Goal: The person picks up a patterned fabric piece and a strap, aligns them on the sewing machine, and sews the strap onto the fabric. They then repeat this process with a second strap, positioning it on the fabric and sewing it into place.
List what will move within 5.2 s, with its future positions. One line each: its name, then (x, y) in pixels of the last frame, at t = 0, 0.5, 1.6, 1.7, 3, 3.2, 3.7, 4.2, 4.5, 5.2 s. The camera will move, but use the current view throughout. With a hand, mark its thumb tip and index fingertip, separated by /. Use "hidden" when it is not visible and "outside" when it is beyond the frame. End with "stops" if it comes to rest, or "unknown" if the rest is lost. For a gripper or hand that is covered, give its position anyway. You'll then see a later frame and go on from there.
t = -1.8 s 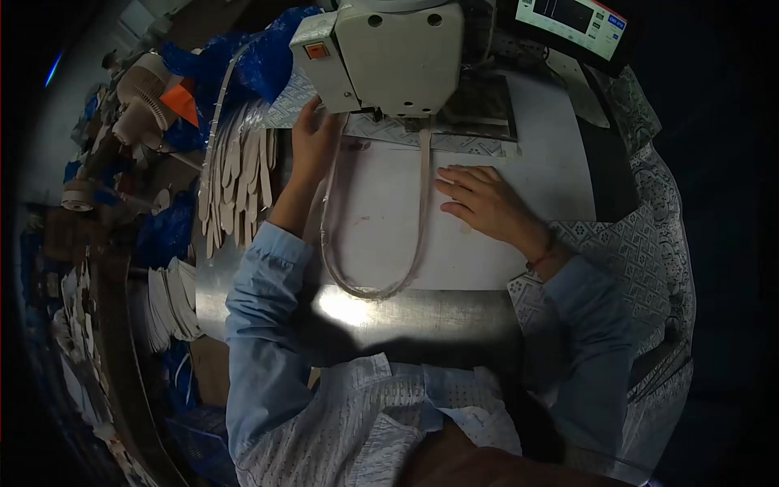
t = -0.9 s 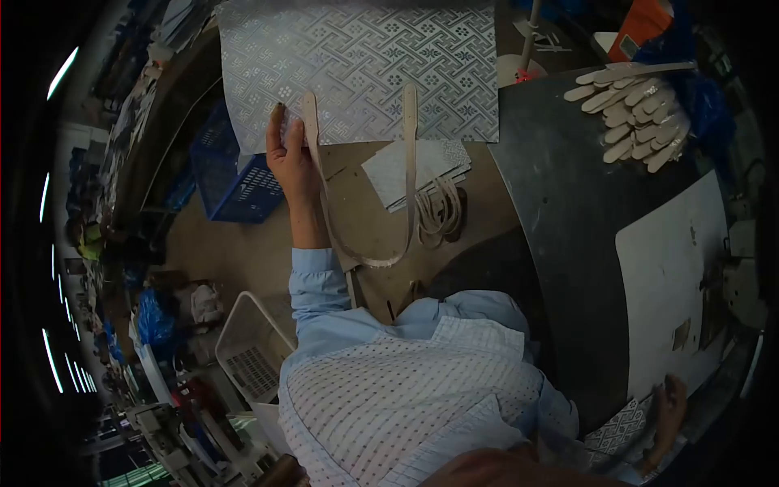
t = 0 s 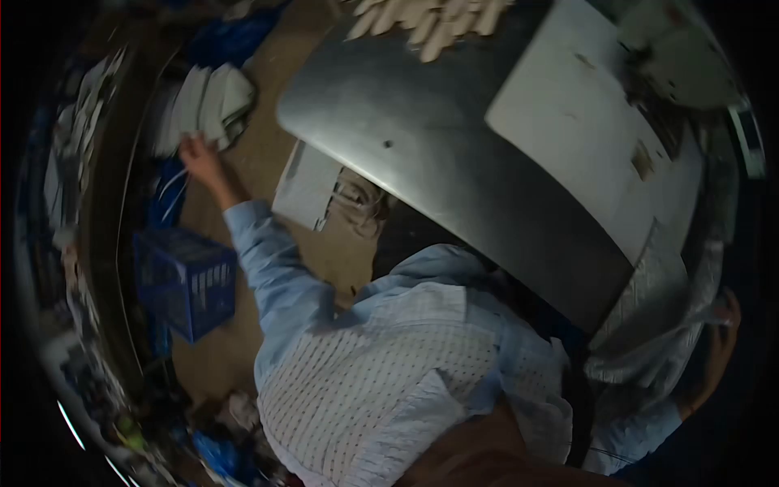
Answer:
silver patterned fabric panel: (667, 319) (644, 238) (570, 164) (577, 156) (628, 115) (639, 114) (619, 121) (609, 120) (603, 120) (605, 126)
left hand: (196, 135)/(185, 135) (707, 202)/(698, 161) (572, 61)/(604, 78) (579, 54)/(606, 63) (588, 56)/(604, 58) (596, 43)/(620, 47) (589, 70)/(617, 74) (577, 35)/(587, 28) (598, 20)/(604, 11) outside
right hand: (709, 324)/(719, 304) (713, 203)/(724, 188) (672, 195)/(673, 175) (677, 191)/(681, 171) (684, 179)/(684, 174) (702, 185)/(702, 180) (674, 189)/(678, 174) (691, 155)/(694, 145) (694, 125)/(694, 123) (693, 128)/(692, 121)

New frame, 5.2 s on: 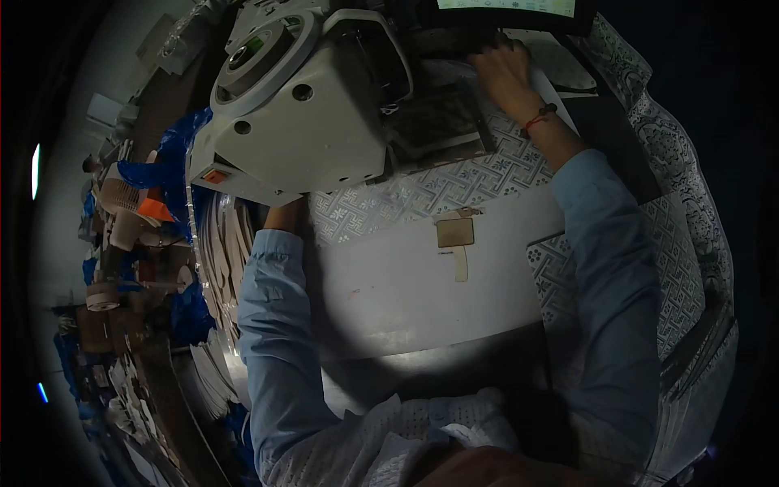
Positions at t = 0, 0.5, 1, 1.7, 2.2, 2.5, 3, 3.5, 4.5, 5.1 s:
silver patterned fabric panel: (432, 183) (427, 187) (431, 189) (435, 189) (436, 180) (434, 179) (434, 174) (438, 165) (441, 167) (447, 166)
left hand: (276, 141)/(288, 124) (246, 163)/(256, 142) (268, 166)/(276, 143) (307, 165)/(311, 139) (321, 176)/(324, 146) (326, 182)/(327, 151) (319, 189)/(309, 160) (390, 254)/(348, 210) (390, 257)/(352, 212) (390, 257)/(354, 213)
right hand: (481, 67)/(476, 60) (431, 70)/(425, 63) (439, 67)/(423, 56) (496, 68)/(483, 56) (482, 72)/(470, 58) (503, 68)/(490, 53) (495, 73)/(499, 54) (507, 76)/(531, 80) (529, 70)/(542, 65) (544, 68)/(548, 56)

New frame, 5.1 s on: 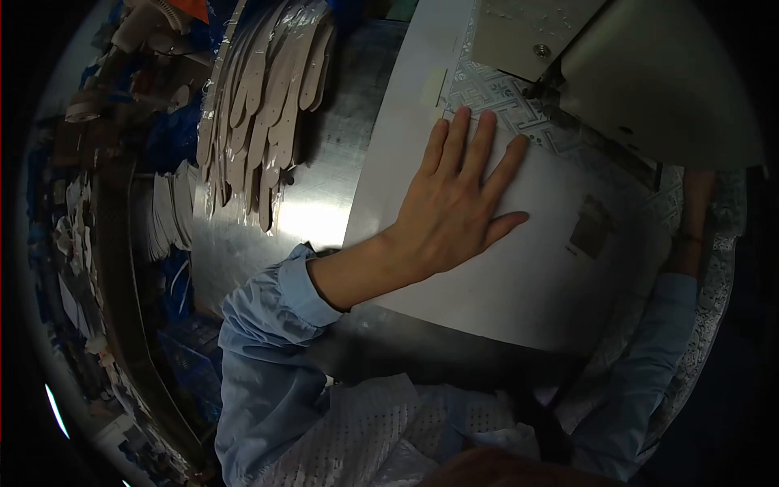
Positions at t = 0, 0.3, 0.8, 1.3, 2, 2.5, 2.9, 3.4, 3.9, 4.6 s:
silver patterned fabric panel: (572, 144) (569, 142) (585, 158) (567, 151) (566, 138) (581, 137) (589, 153) stops
long beige strap: (226, 43) (226, 43) (226, 43) (226, 43) (226, 43) (226, 43) (226, 43) (226, 43) (223, 10) (372, 174)
right hand: (694, 148)/(700, 141) (690, 144)/(698, 145) (680, 176)/(690, 191) (674, 175)/(692, 192) (673, 170)/(687, 168) (686, 190)/(702, 177) (628, 228)/(649, 197) (474, 269)/(469, 241) (471, 297)/(466, 267) outside

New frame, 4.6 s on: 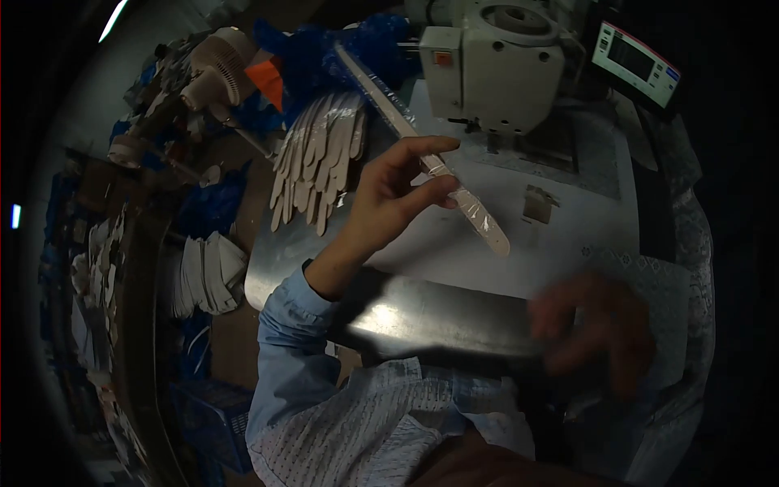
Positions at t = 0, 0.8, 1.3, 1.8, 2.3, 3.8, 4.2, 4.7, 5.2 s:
long beige strap: (402, 124) (422, 229) (434, 251) (434, 253) (426, 244) (424, 231) (433, 232) (436, 234) (439, 237)
left hand: (449, 187)/(452, 143) (500, 242)/(505, 232) (510, 216)/(532, 208) (503, 219)/(527, 212) (506, 203)/(525, 188) (497, 179)/(510, 166) (495, 181)/(511, 162) (494, 183)/(506, 167) (494, 183)/(506, 167)
right hand: (592, 408)/(550, 351) (599, 181)/(599, 177) (555, 179)/(550, 168) (582, 170)/(584, 172) (533, 158)/(534, 156) (525, 142)/(511, 137) (520, 154)/(512, 150) stops

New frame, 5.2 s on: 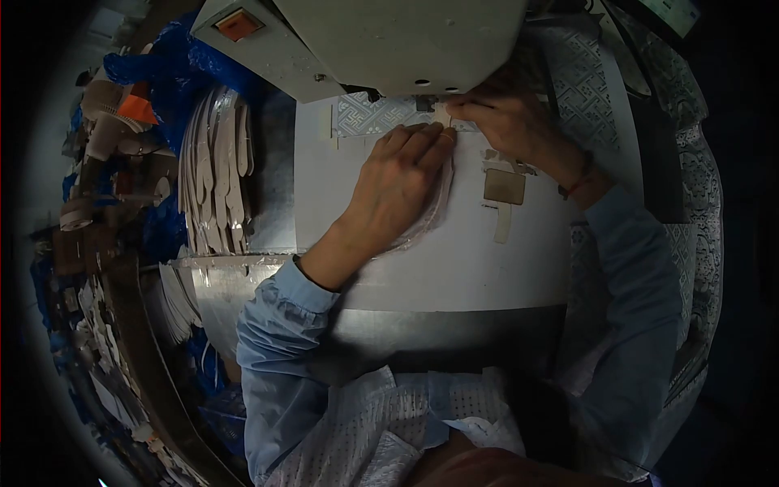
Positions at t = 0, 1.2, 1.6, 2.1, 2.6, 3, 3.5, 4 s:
long beige strap: (371, 254) (371, 242) (370, 276) (367, 251) (364, 255) (365, 271) stops
left hand: (433, 162)/(447, 135) (431, 150)/(447, 128) (424, 192)/(443, 171) (419, 166)/(435, 141) (422, 169)/(434, 143) (473, 483)/(585, 388) (284, 118)/(291, 101) (350, 69)/(352, 61)
right hand: (470, 114)/(454, 107) (475, 108)/(454, 101) (470, 150)/(457, 144) (468, 162)/(454, 153) (559, 61)/(556, 41) (564, 21)/(569, 10) (587, 10)/(579, 12) (575, 27)/(582, 37)

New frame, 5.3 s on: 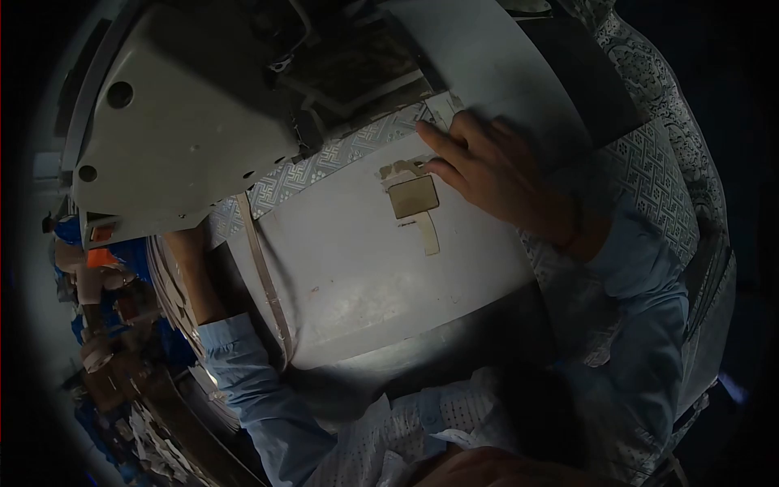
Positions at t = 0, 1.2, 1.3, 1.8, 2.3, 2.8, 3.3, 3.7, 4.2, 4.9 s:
silver patterned fabric panel: (323, 164) (291, 178) (287, 180) (286, 180) (288, 175) (271, 181) stops
long beige strap: (286, 341) (286, 341) (286, 341) (286, 341) (286, 341) (286, 341) (343, 388) (342, 294) (376, 403) (378, 438)
left hand: (194, 196)/(178, 185) (190, 200)/(178, 192) (190, 198)/(177, 190) (193, 197)/(180, 191) (195, 194)/(181, 181) (282, 356)/(251, 309) (313, 324)/(315, 279) (306, 343)/(296, 318) (295, 390)/(281, 331) (372, 361)/(434, 310)
right hand: (432, 172)/(421, 128) (436, 169)/(420, 130) (436, 166)/(420, 129) (434, 166)/(417, 130) (435, 168)/(421, 130) (435, 167)/(422, 134) (346, 383)/(323, 390) (519, 101)/(467, 94) (436, 265)/(396, 249) (383, 384)/(378, 383)

